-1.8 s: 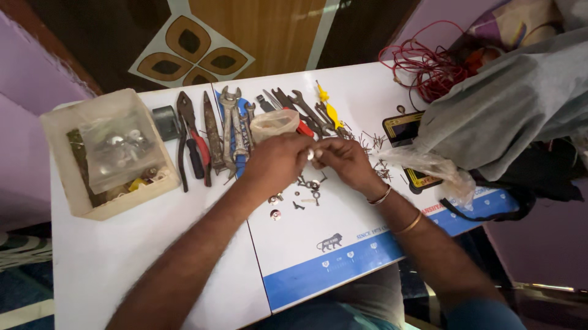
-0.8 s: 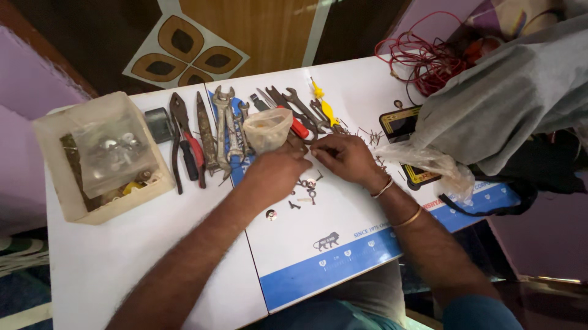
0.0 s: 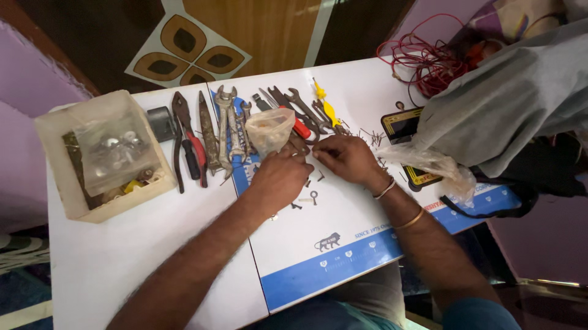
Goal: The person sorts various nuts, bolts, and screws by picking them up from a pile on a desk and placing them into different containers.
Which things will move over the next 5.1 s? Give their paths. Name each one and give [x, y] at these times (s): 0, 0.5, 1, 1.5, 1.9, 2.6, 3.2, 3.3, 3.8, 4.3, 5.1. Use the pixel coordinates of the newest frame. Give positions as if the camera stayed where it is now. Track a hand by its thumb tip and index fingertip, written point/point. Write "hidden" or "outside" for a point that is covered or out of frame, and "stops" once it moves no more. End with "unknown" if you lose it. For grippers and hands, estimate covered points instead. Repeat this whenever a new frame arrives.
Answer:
left hand: [301, 176]/[304, 175] [308, 173]/[307, 169] [303, 155]/[311, 147] [285, 114]/[286, 107] [271, 119]/[279, 109] [275, 114]/[277, 110] [289, 162]/[294, 155] [280, 166]/[279, 169] [264, 173]/[267, 176] [270, 116]/[267, 110] [258, 122]/[262, 118]
right hand: [317, 155]/[318, 150] [316, 160]/[311, 154] [315, 156]/[310, 151] [318, 151]/[315, 154] [320, 150]/[316, 151] [321, 150]/[319, 150] [328, 141]/[324, 143] [326, 145]/[323, 146] [317, 154]/[315, 154] stops

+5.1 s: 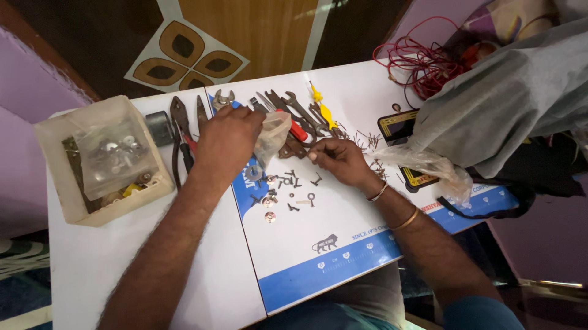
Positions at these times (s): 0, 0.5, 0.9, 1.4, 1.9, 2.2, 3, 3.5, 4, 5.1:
left hand: [253, 127]/[256, 122] [304, 175]/[311, 170] [311, 189]/[313, 180] [309, 162]/[309, 155] [310, 159]/[316, 140] [304, 146]/[307, 134] [316, 166]/[315, 144] [278, 122]/[271, 121] [289, 162]/[298, 157] [291, 167]/[303, 164]
right hand: [312, 156]/[310, 158] [320, 146]/[317, 146] [319, 145]/[317, 145] [318, 150]/[307, 149] [319, 149]/[314, 144] [313, 156]/[309, 149] [319, 148]/[315, 143] [319, 148]/[311, 143] [321, 145]/[314, 141] [311, 167]/[306, 161]

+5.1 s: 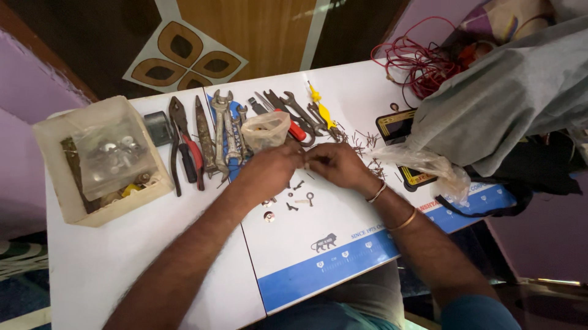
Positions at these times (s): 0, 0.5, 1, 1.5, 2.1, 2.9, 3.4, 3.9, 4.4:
left hand: [290, 167]/[302, 164] [297, 139]/[297, 133] [255, 114]/[264, 104] [265, 119]/[272, 107] [275, 125]/[277, 118] [262, 170]/[263, 173] [269, 171]/[272, 175] [268, 174]/[271, 176] [263, 166]/[269, 164]
right hand: [310, 166]/[306, 161] [315, 176]/[313, 166] [313, 186]/[310, 178] [318, 154]/[315, 155] [312, 158]/[306, 157] [305, 172]/[300, 166] [305, 177]/[295, 171] [306, 180]/[289, 176] [298, 180]/[293, 174]

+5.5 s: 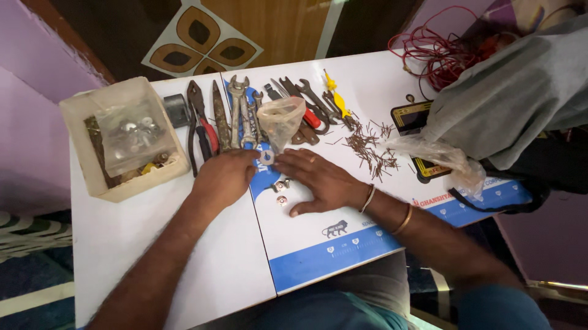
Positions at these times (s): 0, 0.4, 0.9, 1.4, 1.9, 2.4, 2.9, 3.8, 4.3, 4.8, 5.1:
small clear plastic bag: [281, 120] [281, 120] [281, 120] [273, 121] [284, 92] [273, 116] [263, 102] [266, 103] [292, 119] [282, 115] [285, 124]
large flat metal washer: [267, 158] [270, 163] [274, 169] [277, 176] stops
left hand: [253, 167]/[257, 155] [251, 161]/[258, 150] [249, 165]/[254, 155] [241, 154]/[249, 138] [242, 152]/[247, 136] [265, 149]/[240, 107] [251, 112]/[248, 103] [255, 115]/[251, 104] [285, 138]/[279, 116] [292, 133]/[291, 124] [219, 115]/[222, 109]
right hand: [291, 214]/[276, 164] [280, 206]/[270, 168] [282, 193]/[271, 167] [287, 138]/[287, 100] [302, 79]/[300, 68] [292, 103]/[283, 95] [291, 115]/[284, 99] [298, 119]/[298, 123] [323, 109]/[317, 103] [302, 128]/[301, 117] [309, 130]/[307, 122]

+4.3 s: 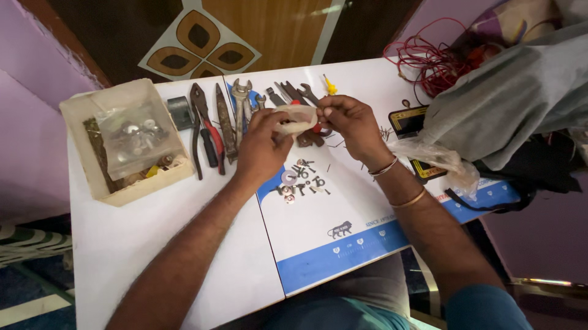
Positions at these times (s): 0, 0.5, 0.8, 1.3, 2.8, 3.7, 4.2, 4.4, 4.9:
small clear plastic bag: [296, 120] [288, 116] [289, 125] [284, 125] [294, 117] [295, 115] [298, 115] [288, 120] [288, 120]
small pile of screws and washers: [301, 181] [301, 181] [301, 181] [301, 181] [301, 181] [301, 181] [289, 186] [293, 186] [304, 186]
left hand: [290, 139]/[284, 118] [300, 134]/[298, 125] [227, 116]/[230, 110] [158, 127]/[171, 119] [293, 144]/[290, 141] [295, 143]/[296, 133] [299, 136]/[305, 136] [307, 158]/[307, 156] [275, 182]/[295, 180]
right hand: [326, 110]/[320, 105] [308, 129]/[306, 118] [314, 131]/[311, 123] [336, 123]/[335, 118] [312, 152]/[310, 147] [320, 160]/[310, 150] [286, 203]/[279, 188] [300, 197]/[296, 190] [296, 198]/[295, 165]

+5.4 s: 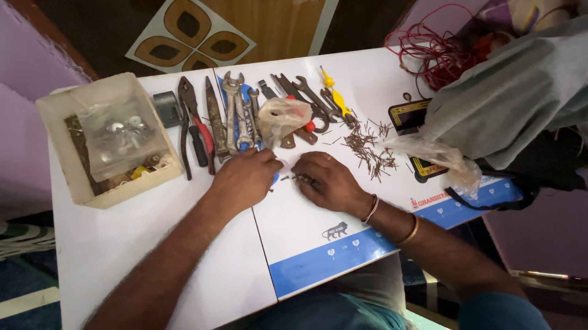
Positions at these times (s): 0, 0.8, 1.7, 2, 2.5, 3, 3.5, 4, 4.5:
small pile of screws and washers: [300, 180] [286, 187] [293, 175] [296, 181] [287, 184] [285, 181] [305, 184] [306, 181] [308, 178]
left hand: [269, 181]/[279, 168] [279, 198]/[282, 181] [279, 198]/[281, 183] [276, 198]/[278, 172] [272, 187]/[279, 173] [271, 183]/[274, 173] [276, 181]/[267, 169] [262, 163]/[258, 148] [269, 174]/[263, 165]
right hand: [300, 185]/[295, 173] [293, 185]/[291, 178] [302, 191]/[294, 185] [301, 184]/[295, 173] [302, 196]/[299, 182] [293, 180]/[291, 172] [293, 170]/[292, 165] [275, 162]/[277, 157] [304, 166]/[301, 159]

